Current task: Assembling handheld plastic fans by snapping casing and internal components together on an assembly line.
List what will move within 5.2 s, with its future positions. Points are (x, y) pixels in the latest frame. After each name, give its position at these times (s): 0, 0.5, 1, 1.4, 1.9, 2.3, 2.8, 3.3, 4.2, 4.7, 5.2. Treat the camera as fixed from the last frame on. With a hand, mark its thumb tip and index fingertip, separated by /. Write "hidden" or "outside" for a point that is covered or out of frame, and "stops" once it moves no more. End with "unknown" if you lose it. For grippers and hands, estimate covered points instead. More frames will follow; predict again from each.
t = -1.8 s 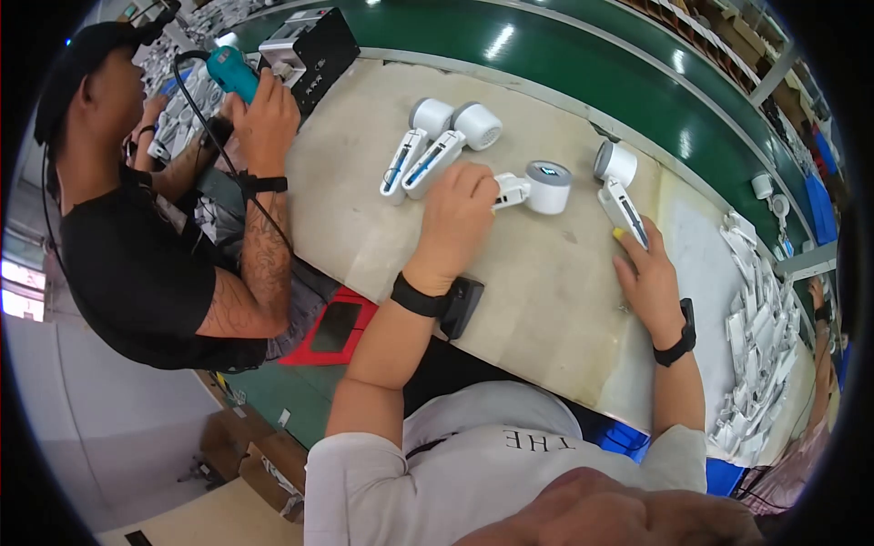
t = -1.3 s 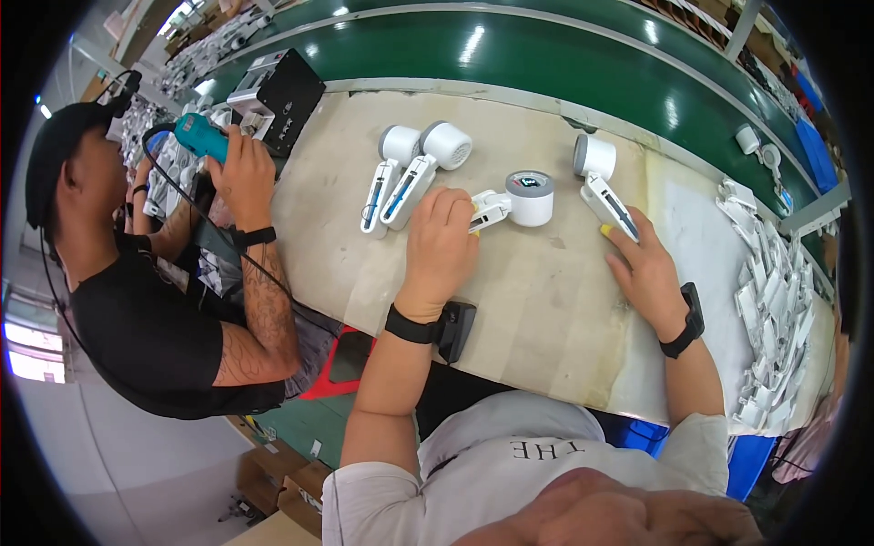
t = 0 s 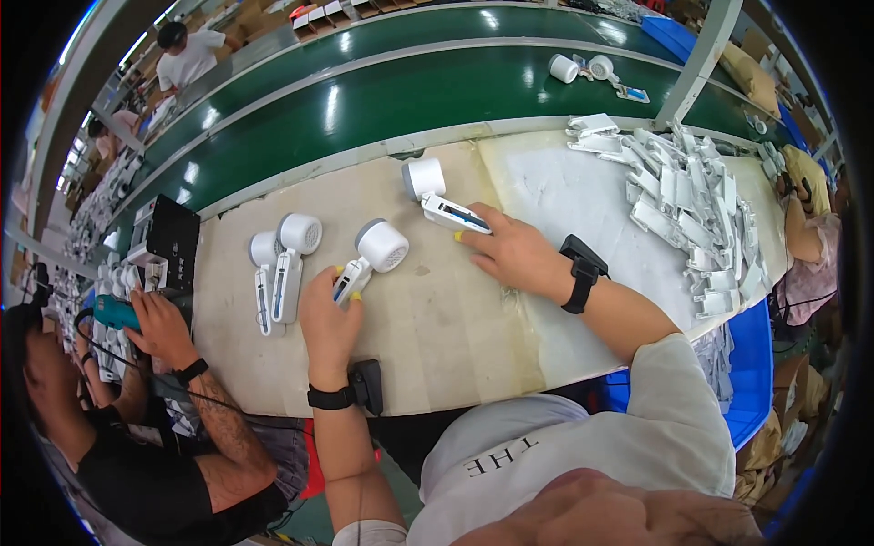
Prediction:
white handheld fan: (365, 265) (366, 263) (382, 251) (396, 237) (412, 226) (407, 225) (417, 241) (397, 256) (314, 275) (302, 280) (302, 280)
white handheld fan: (438, 203) (437, 203) (436, 219) (427, 232) (374, 230) (365, 233) (371, 231) (364, 217) (286, 260) stops
white handheld fan: (569, 68) (569, 68) (569, 68) (569, 68) (569, 68) (569, 68) hidden hidden (487, 70) (434, 138) (481, 242)
left hand: (351, 298)/(333, 272) (354, 294)/(337, 269) (377, 285)/(373, 259) (418, 267)/(392, 243) (393, 258)/(396, 240) (363, 264)/(356, 235) (391, 256)/(376, 241) (393, 257)/(363, 230) (339, 302)/(329, 261) (440, 205)/(387, 166) (457, 248)/(486, 241)
right hand: (479, 260)/(465, 239) (477, 260)/(464, 241) (479, 273)/(463, 261) (466, 313)/(447, 305) (467, 302)/(451, 281) (424, 293)/(396, 276) (433, 295)/(426, 267) (434, 296)/(424, 278) (498, 75)/(480, 53) (452, 129)/(445, 103) (530, 221)/(480, 151)

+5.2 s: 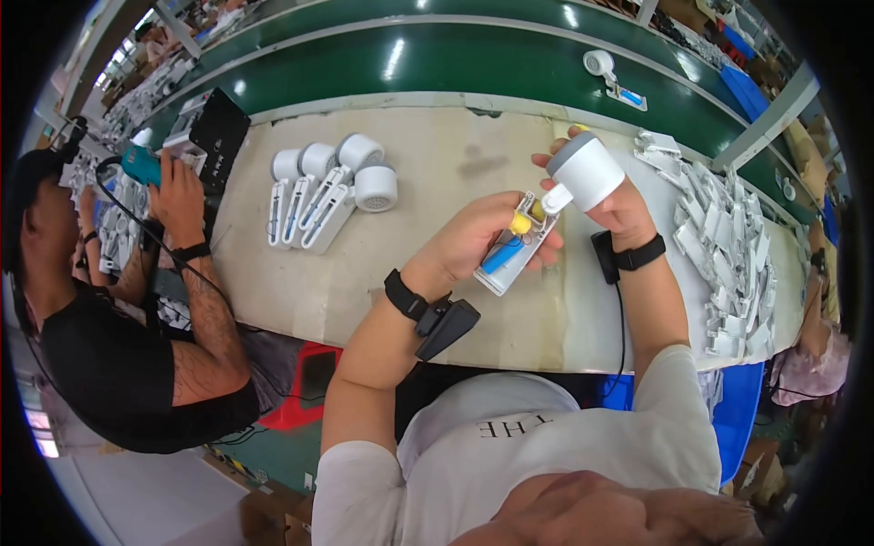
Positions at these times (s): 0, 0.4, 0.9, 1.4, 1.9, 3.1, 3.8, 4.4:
white handheld fan: (549, 205) (548, 208) (550, 215) (549, 200) (553, 216) (485, 163) (469, 165) (426, 159)
white plastic handle cover: hidden hidden hidden hidden hidden (592, 242) (509, 181) (465, 179)
left hand: (521, 206)/(546, 209) (535, 214)/(543, 216) (536, 219)/(541, 219) (533, 232)/(523, 219) (528, 220)/(535, 218) (481, 168)/(490, 156) (469, 170)/(478, 153) (429, 157)/(433, 135)
right hand: (597, 200)/(562, 126) (603, 216)/(570, 131) (605, 217)/(570, 139) (570, 214)/(557, 144) (608, 236)/(604, 189) (605, 257)/(590, 214) (519, 202)/(521, 153) (497, 196)/(487, 182)

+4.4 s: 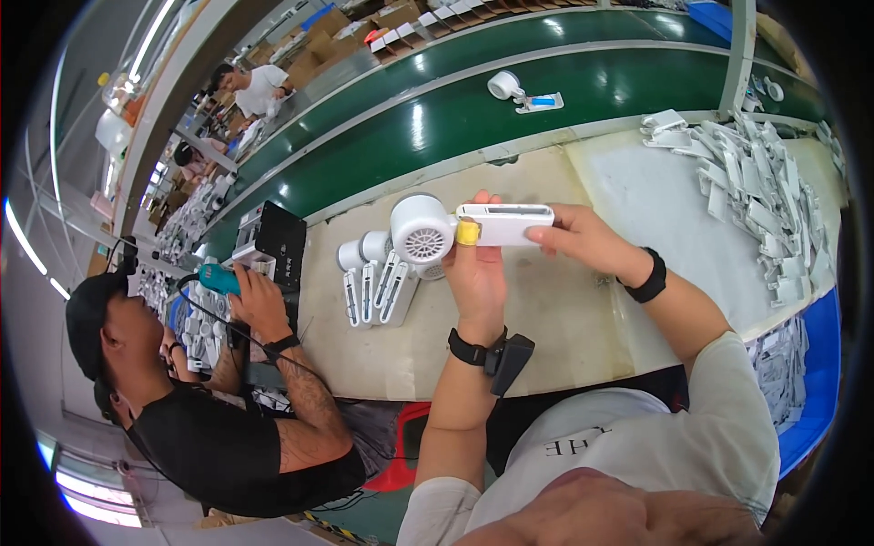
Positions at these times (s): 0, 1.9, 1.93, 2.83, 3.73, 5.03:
white handheld fan: (460, 225) (465, 224) (466, 223) (433, 292) stops
white handheld fan: (520, 96) (520, 96) (520, 96) (520, 96) (499, 200) (544, 249)
white plastic handle cover: (505, 228) (509, 234) (510, 235) hidden (411, 319) (411, 319)
left hand: (464, 222)/(462, 201) (448, 218)/(478, 200) (446, 218)/(476, 199) (442, 305)/(430, 289) (486, 201)/(504, 197) (548, 243)/(552, 235)
right hand: (531, 236)/(522, 226) (520, 261)/(519, 244) (521, 262)/(520, 244) (531, 135)/(529, 126) (531, 235)/(543, 213) (594, 242)/(584, 189)

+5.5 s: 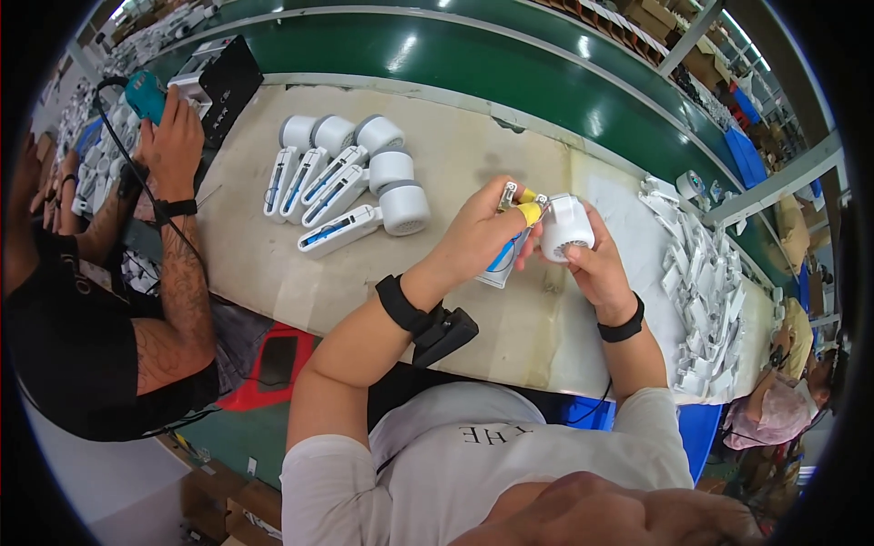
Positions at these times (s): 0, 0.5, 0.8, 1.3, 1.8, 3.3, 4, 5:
white handheld fan: (539, 229) (544, 221) (552, 221) (557, 223) (558, 223) (557, 233) (518, 256) (492, 201)
left hand: (530, 210)/(532, 206) (532, 215)/(530, 207) (537, 225)/(534, 219) (533, 235)/(530, 227) (528, 240)/(528, 230) (530, 251)/(522, 232) (522, 275)/(514, 255) (522, 204)/(532, 203)
right hand: (573, 245)/(563, 198) (583, 241)/(562, 202) (570, 253)/(588, 188) (570, 253)/(595, 193) (570, 250)/(592, 192) (579, 260)/(604, 194) (569, 278)/(565, 225) (660, 198)/(651, 177)

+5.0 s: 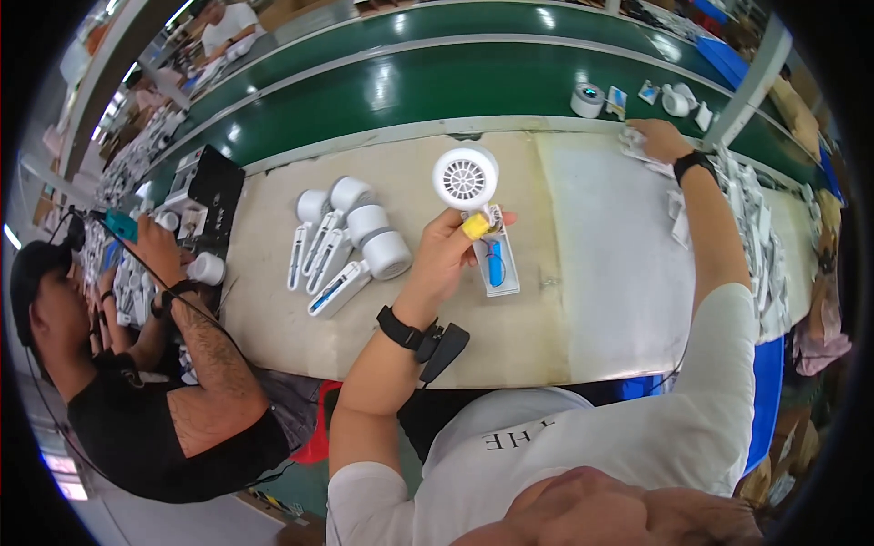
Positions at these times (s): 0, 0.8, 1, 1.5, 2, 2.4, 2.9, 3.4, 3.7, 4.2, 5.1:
white handheld fan: (348, 240) (348, 240) (348, 240) (348, 240) (348, 240) (348, 240) (348, 240) (348, 240) (348, 240) (348, 240) (288, 212)
white handheld fan: (333, 220) (333, 220) (333, 220) (333, 220) (333, 220) (333, 220) (333, 220) (333, 220) (333, 220) (333, 220) (277, 203)
white handheld fan: (362, 270) (362, 270) (362, 270) (362, 270) (362, 270) (362, 270) (362, 270) (362, 270) (362, 270) (362, 270) (304, 225)
white handheld fan: (478, 212) (460, 207) (462, 210) (456, 207) (454, 213) (473, 214) (459, 215) (463, 219) (426, 214) (466, 226) (325, 249)
white plastic handle cover: (639, 139) (507, 259) (508, 261) (528, 257) (531, 255) (516, 264) (511, 230) (505, 236) (481, 233) (486, 267) (313, 260)
left hand: (480, 215)/(496, 207) (471, 216)/(474, 188) (475, 217)/(470, 184) (471, 219)/(467, 185) (470, 225)/(461, 184) (484, 223)/(485, 194) (468, 217)/(465, 185) (478, 227)/(471, 197) (438, 218)/(438, 186) (480, 255)/(478, 220) (324, 267)/(314, 248)
right hand: (647, 142)/(630, 123) (510, 261)/(500, 226) (501, 265)/(495, 231) (504, 269)/(503, 225) (508, 273)/(509, 223) (515, 276)/(509, 236) (506, 245)/(509, 192) (491, 247)/(492, 194) (506, 247)/(501, 239) (507, 292)/(511, 281) (514, 108)/(497, 84)

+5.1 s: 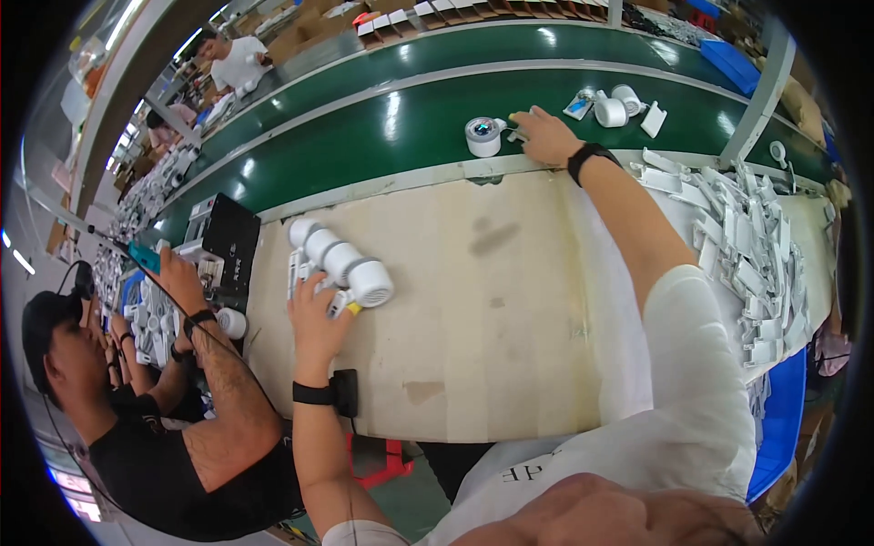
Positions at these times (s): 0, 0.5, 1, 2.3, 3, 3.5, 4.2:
white handheld fan: (309, 261) (288, 263) stops
white handheld fan: (296, 251) (269, 265) stops
white handheld fan: (325, 274) (303, 279) stops
white handheld fan: (348, 296) (327, 286) stops
white handheld fan: (500, 135) (515, 130) (509, 234) (542, 290) (561, 301) (567, 315) (494, 259)
left hand: (348, 315)/(337, 296) (499, 253)/(508, 246) (506, 241)/(518, 236) (506, 283)/(522, 277) (548, 325)/(540, 306) (560, 346)/(553, 328) (499, 266)/(509, 248)
right hand: (532, 141)/(512, 116) (531, 151)/(534, 133) (519, 247)/(527, 236) (574, 295)/(576, 242) (600, 320)/(586, 243) (589, 327)/(564, 281) (630, 183)/(629, 153)

